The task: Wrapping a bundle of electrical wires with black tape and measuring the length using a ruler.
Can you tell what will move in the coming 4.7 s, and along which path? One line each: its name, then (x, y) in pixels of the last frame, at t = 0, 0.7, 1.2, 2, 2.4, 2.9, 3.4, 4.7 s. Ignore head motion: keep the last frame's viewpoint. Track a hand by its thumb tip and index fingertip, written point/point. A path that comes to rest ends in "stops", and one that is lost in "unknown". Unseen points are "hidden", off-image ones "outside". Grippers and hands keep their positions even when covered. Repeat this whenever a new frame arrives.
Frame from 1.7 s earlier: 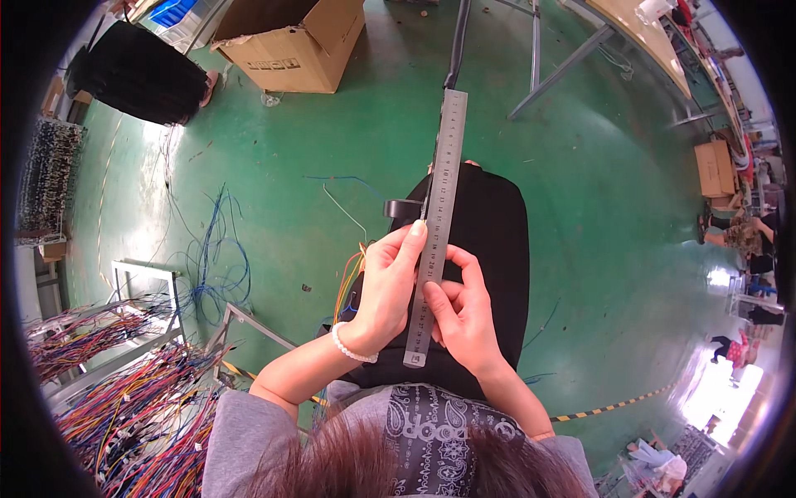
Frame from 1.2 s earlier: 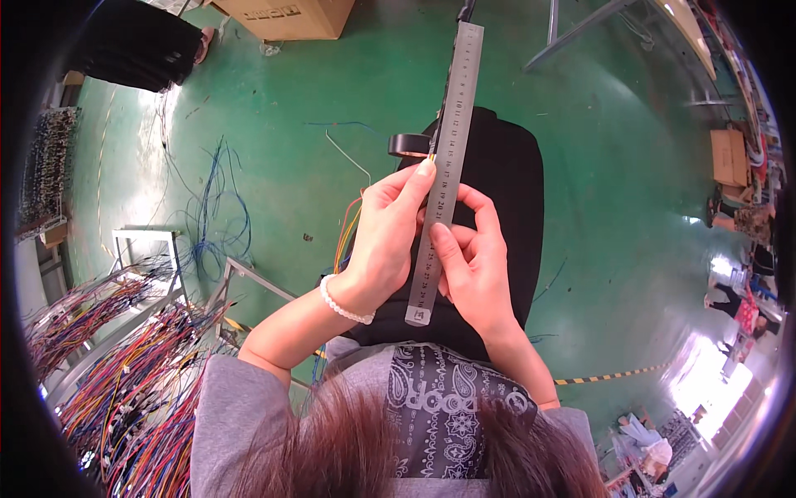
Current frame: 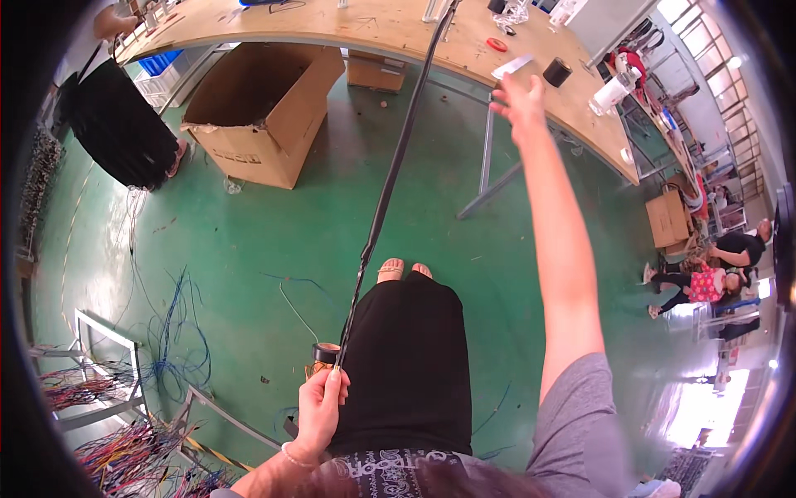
steel ruler: (512, 66) (480, 91) (443, 120) hidden hidden hidden hidden hidden
black tape roll: (327, 354) (333, 359) (325, 356) (332, 357) (349, 372) (372, 392) (400, 413) (426, 420)
taped bundle of colored wires: (345, 342) (344, 358) (355, 355) (358, 358) (367, 374) (360, 364) (391, 353) (424, 372)
left hand: (338, 371)/(347, 384) (333, 373)/(344, 393) (346, 377)/(352, 382) (355, 385)/(353, 390) (359, 386)/(361, 398) (355, 334)/(388, 352) (389, 326)/(426, 340) (426, 353)/(451, 345)
right hand: (503, 78)/(508, 82) (346, 372)/(338, 364) (338, 361)/(359, 349) (345, 354)/(353, 328) (369, 374)/(362, 369) (449, 405)/(440, 403) (371, 407)/(377, 400) (398, 409)/(404, 407)

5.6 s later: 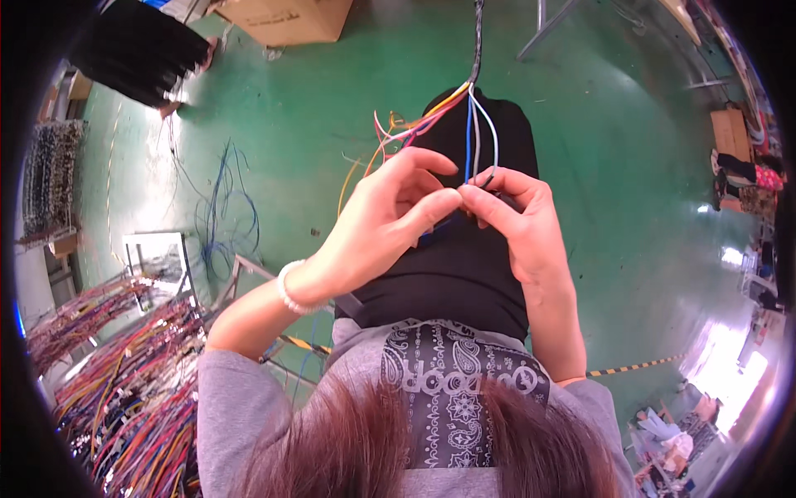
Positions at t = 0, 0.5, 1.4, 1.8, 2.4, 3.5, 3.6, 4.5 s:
black tape roll: (500, 203) (497, 208) (493, 216) (480, 212) (470, 213) (438, 193) (438, 195) (416, 205)
taped bundle of colored wires: (470, 90) (450, 104) (448, 102) (452, 100) (447, 100) (418, 99) stops
left hand: (448, 196)/(449, 175) (433, 192)/(440, 196) (429, 214)/(439, 198) (436, 215)/(445, 193) (436, 216)/(435, 195) (406, 225)/(409, 208) (407, 215)/(408, 203) (390, 207)/(390, 223)
right hand: (469, 192)/(471, 195) (449, 212)/(434, 228) (460, 209)/(461, 209) (450, 207)/(454, 206) (439, 208)/(447, 206) (402, 195)/(412, 197) (402, 196)/(411, 200) (414, 223)/(389, 181)

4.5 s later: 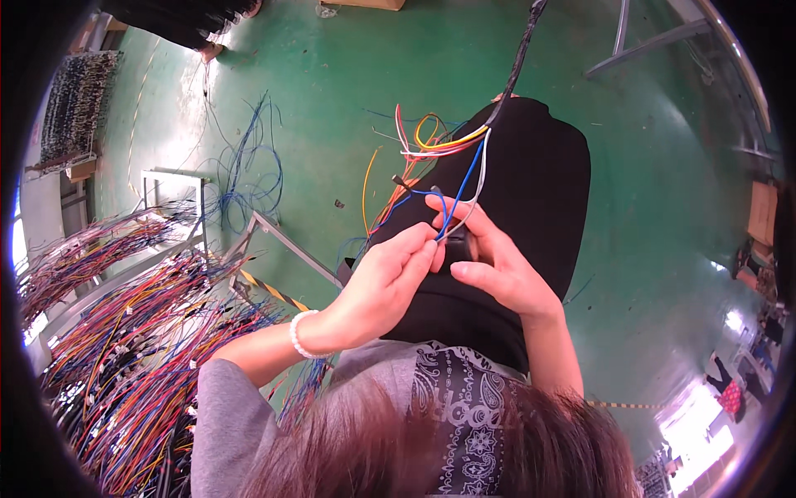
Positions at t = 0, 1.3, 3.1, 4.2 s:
black tape roll: (459, 245) (471, 255) (466, 251) (456, 265)
taped bundle of colored wires: (486, 129) (471, 188) (471, 170) (487, 140)
left hand: (431, 244)/(427, 259) (435, 252)/(441, 235) (432, 246)/(434, 260) (416, 258)/(421, 245)
right hand: (453, 269)/(435, 207) (466, 269)/(456, 232) (477, 246)/(439, 218) (437, 297)/(449, 233)

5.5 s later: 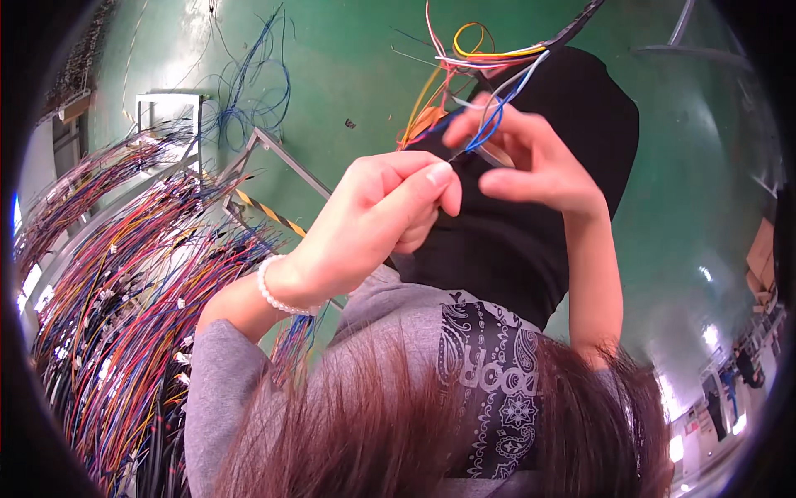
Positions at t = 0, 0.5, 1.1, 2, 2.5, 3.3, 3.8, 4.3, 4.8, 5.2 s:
black tape roll: (493, 147) (473, 146) (493, 159) (512, 169) (509, 162) (605, 257) (610, 133) hidden hidden hidden
taped bundle of colored wires: (546, 51) (570, 71) (575, 84) (588, 101) (583, 98) (585, 92) (617, 26) hidden hidden hidden
left hand: (444, 166)/(445, 209) (497, 209)/(487, 250) (489, 236)/(483, 226) (491, 259)/(491, 251) (482, 246)/(487, 238) (496, 252)/(479, 261) outside unknown
right hand: (481, 183)/(454, 143) (491, 154)/(422, 102) (534, 165)/(471, 123) (536, 145)/(455, 101) (583, 208)/(537, 153) (569, 247)/(590, 234) (564, 94)/(562, 105) unknown

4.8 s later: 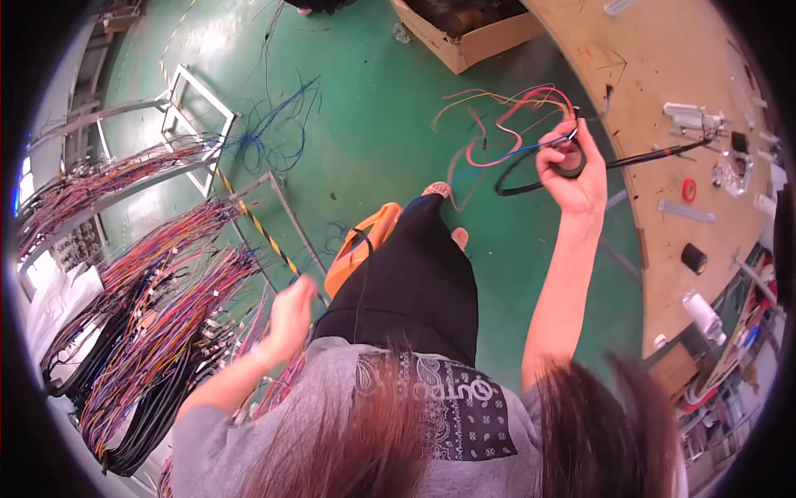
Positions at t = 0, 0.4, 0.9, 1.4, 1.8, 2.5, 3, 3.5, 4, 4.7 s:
black tape roll: (567, 158) (608, 129) (631, 62) (669, 22) (659, 16) (654, 61) (643, 107) (421, 143) (443, 187) (394, 244)
taped bundle of colored wires: (547, 139) (583, 103) (636, 34) (631, 16) (617, 11) (611, 15) (580, 29) (433, 111) (446, 177) (422, 211)
left hand: (311, 287)/(312, 288) (463, 72)/(462, 57) (629, 15)/(635, 27) (628, 6)/(630, 15) (628, 5)/(625, 9) outside (569, 13)/(566, 15) (400, 78)/(407, 87) (388, 175)/(385, 162) (383, 203)/(385, 212)
right hand: (582, 122)/(573, 117) (624, 90)/(619, 84) (627, 35)/(623, 38) (650, 5)/(648, 10) outside/(637, 5) (629, 36)/(616, 37) (637, 87)/(642, 97) (431, 112)/(415, 109) (435, 164)/(436, 158) (409, 213)/(406, 213)

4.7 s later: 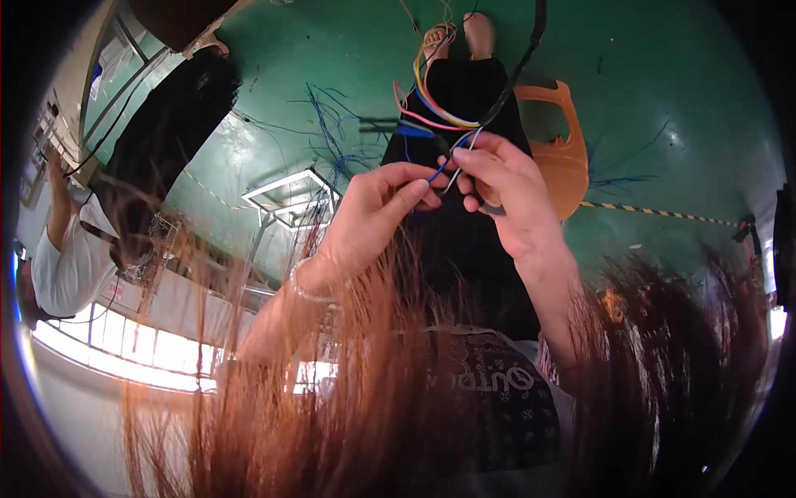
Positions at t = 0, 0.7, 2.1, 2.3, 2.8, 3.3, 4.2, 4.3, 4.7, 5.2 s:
black tape roll: (489, 199) (452, 234) (457, 227) (455, 256) (447, 237) (442, 245) (428, 236) (442, 245) (435, 193) (440, 169)
taped bundle of colored wires: (480, 126) (422, 151) (441, 163) (437, 167) (432, 171) (424, 174) (414, 181) (412, 185) (408, 171) (403, 153)
left hand: (423, 182)/(441, 178) (384, 220)/(404, 204) (408, 250)/(412, 207) (401, 252)/(395, 204) (394, 262)/(388, 233) (391, 265)/(392, 245) (380, 260)/(395, 251) (378, 262)/(392, 255) (371, 254)/(376, 250) (375, 255)/(384, 262)
right hand: (466, 151)/(469, 143) (420, 233)/(418, 234) (424, 223)/(431, 203) (425, 235)/(415, 218) (419, 215)/(416, 204) (413, 218)/(412, 216) (401, 234)/(394, 215) (409, 223)/(395, 205) (415, 143)/(406, 151) (416, 117)/(412, 125)

